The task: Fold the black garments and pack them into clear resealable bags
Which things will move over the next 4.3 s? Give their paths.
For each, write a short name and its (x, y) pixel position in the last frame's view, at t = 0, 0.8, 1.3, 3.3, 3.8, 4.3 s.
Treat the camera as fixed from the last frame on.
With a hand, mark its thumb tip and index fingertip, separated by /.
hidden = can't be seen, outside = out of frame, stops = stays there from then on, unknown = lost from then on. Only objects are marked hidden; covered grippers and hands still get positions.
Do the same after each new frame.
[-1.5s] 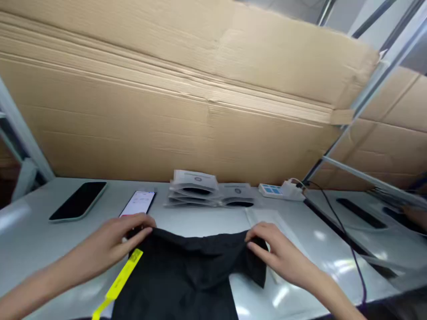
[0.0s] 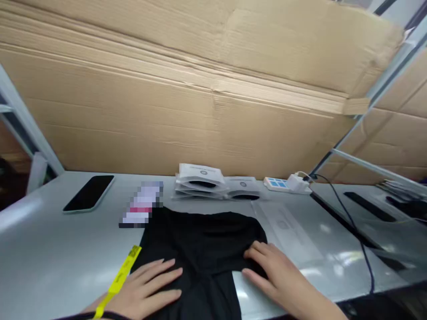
black garment: (197, 258) (198, 257) (199, 261) hidden (165, 237) (218, 251)
left hand: outside/(180, 297) (194, 241)/(192, 215) (169, 210)/(169, 212) unknown
right hand: (247, 269)/(244, 264) (240, 233)/(237, 218) (238, 214)/(236, 207) unknown

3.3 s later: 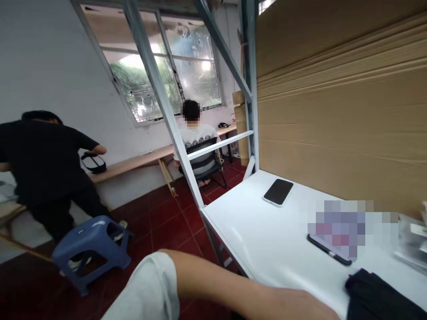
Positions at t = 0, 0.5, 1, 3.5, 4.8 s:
black garment: hidden (414, 319) hidden outside hidden

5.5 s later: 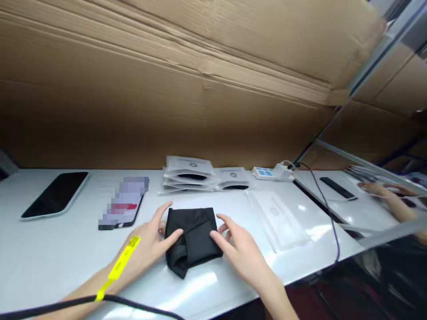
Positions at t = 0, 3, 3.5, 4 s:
black garment: (192, 237) hidden (213, 267) (209, 280)
frosted resealable bag with logo: (278, 220) (240, 230) (230, 228) (228, 238)
right hand: (215, 230)/(214, 216) (238, 242)/(234, 253) (232, 243)/(231, 257) (232, 256)/(233, 272)

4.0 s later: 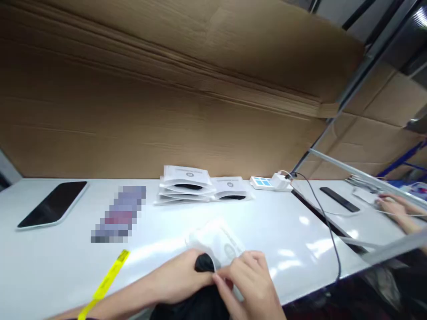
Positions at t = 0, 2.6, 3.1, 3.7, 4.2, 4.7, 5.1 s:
black garment: (199, 298) (199, 282) (208, 280) (204, 284) (206, 275) (211, 274) (217, 273)
frosted resealable bag with logo: (219, 251) (203, 252) (204, 256) (205, 257) (205, 256) (213, 249) (224, 256)
left hand: (216, 274)/(222, 275) (204, 252)/(206, 258) unknown
right hand: (222, 271)/(223, 288) (224, 275)/(217, 278) (230, 262)/(224, 265) (227, 278)/(221, 286) (213, 287)/(215, 274) (241, 275)/(236, 278) (251, 271)/(252, 276)

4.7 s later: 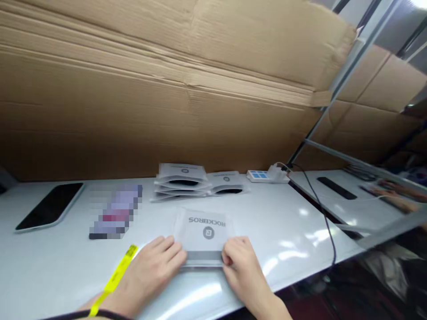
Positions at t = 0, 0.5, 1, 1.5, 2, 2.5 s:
black garment: (205, 265) (209, 263) (223, 263) (207, 248) (197, 253) (213, 262)
frosted resealable bag with logo: (204, 240) (212, 246) (216, 246) (204, 241) (203, 243) (210, 247)
left hand: (178, 253)/(178, 267) (193, 268)/(202, 257) (203, 260)/(212, 256) (179, 248)/(199, 241) (190, 259)/(178, 263) (195, 257)/(200, 261)
right hand: (235, 265)/(229, 267) (243, 260)/(243, 264) (227, 278)/(224, 239) (228, 262)/(209, 239) (223, 256)/(207, 251) (225, 260)/(212, 256)

